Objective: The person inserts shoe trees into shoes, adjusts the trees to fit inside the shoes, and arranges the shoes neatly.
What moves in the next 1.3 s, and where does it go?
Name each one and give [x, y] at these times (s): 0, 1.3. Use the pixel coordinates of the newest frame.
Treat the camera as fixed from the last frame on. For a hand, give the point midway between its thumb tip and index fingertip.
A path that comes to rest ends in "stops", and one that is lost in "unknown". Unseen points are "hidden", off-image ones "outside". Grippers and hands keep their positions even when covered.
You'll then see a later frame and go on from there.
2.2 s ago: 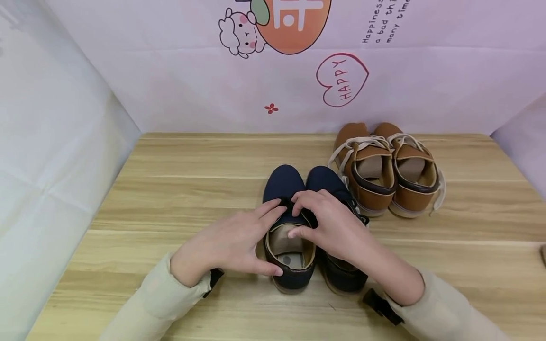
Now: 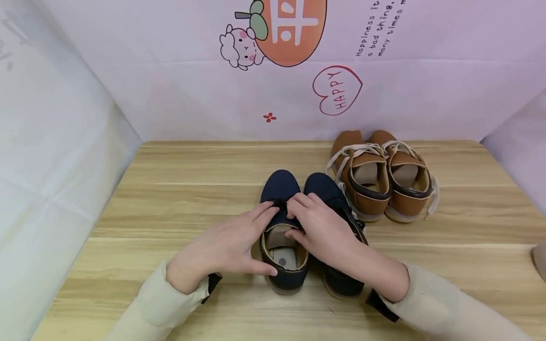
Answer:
navy blue lace-up shoe: [283, 231] [281, 219]
left hand: [282, 238] [343, 258]
right hand: [295, 228] [347, 214]

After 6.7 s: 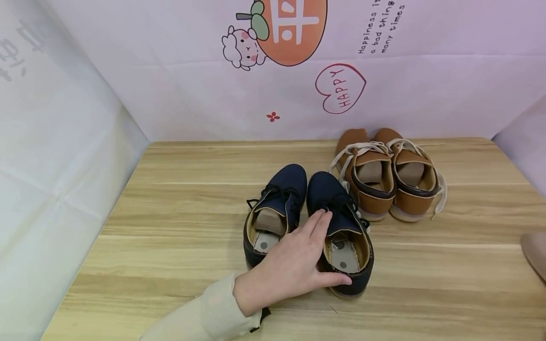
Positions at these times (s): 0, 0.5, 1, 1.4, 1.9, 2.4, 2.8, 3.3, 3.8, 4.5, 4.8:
beige shoe tree: hidden hidden hidden [504, 241] [496, 239] [476, 238] [467, 237] [451, 235] [428, 240] [403, 254] [385, 262]

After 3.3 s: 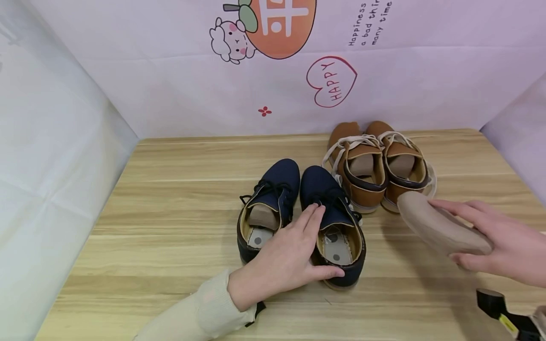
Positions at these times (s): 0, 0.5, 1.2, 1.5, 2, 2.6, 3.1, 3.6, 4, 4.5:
beige shoe tree: [440, 226] [418, 231] [394, 247] [376, 255] [370, 256] [369, 255] [357, 252] [358, 258] [354, 244] [350, 255]
right hand: [442, 227] [421, 235] [397, 249] [384, 259] [380, 263] [376, 260] [352, 251] [361, 247] [355, 210] [357, 225]

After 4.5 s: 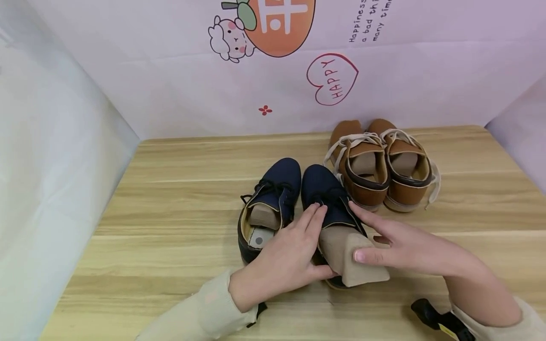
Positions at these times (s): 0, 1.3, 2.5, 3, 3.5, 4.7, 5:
beige shoe tree: [352, 255] [345, 250] [343, 248] [343, 246] [341, 243] stops

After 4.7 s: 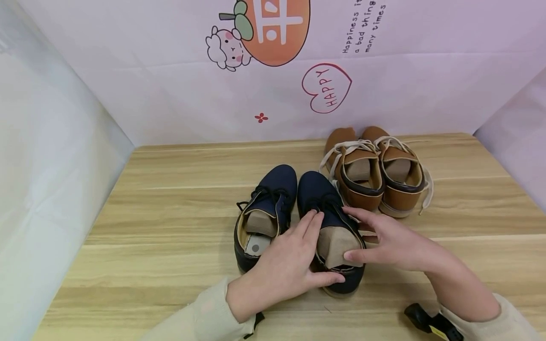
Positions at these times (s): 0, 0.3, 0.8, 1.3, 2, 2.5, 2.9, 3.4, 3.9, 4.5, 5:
beige shoe tree: [338, 246] [338, 245] [336, 244] [334, 244] [332, 244] [331, 243] [330, 240] stops
left hand: [338, 242] [338, 243] [339, 242] [339, 242] [339, 242] [339, 242] [340, 243] [340, 243] [340, 242] [332, 243] [291, 248]
right hand: [348, 228] [347, 228] [345, 226] [344, 220] [342, 222] [343, 219] [343, 218] [343, 217] [342, 216] [342, 216] [352, 222]

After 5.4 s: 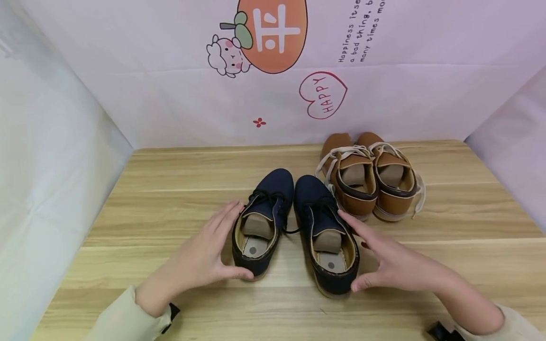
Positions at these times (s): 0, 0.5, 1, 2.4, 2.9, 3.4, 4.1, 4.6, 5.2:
navy blue lace-up shoe: [262, 223] [263, 222] [265, 221] [270, 214] [269, 206] [268, 202] [266, 194] [266, 191] [264, 187]
navy blue lace-up shoe: [326, 235] [321, 233] [317, 230] [311, 221] [309, 212] [307, 207] [303, 198] [302, 193] [299, 187]
left hand: [255, 239] [260, 236] [263, 235] [271, 226] [270, 218] [270, 211] [267, 202] [266, 198] [265, 192]
right hand: [349, 246] [338, 241] [331, 238] [323, 227] [321, 218] [319, 212] [316, 201] [314, 196] [312, 187]

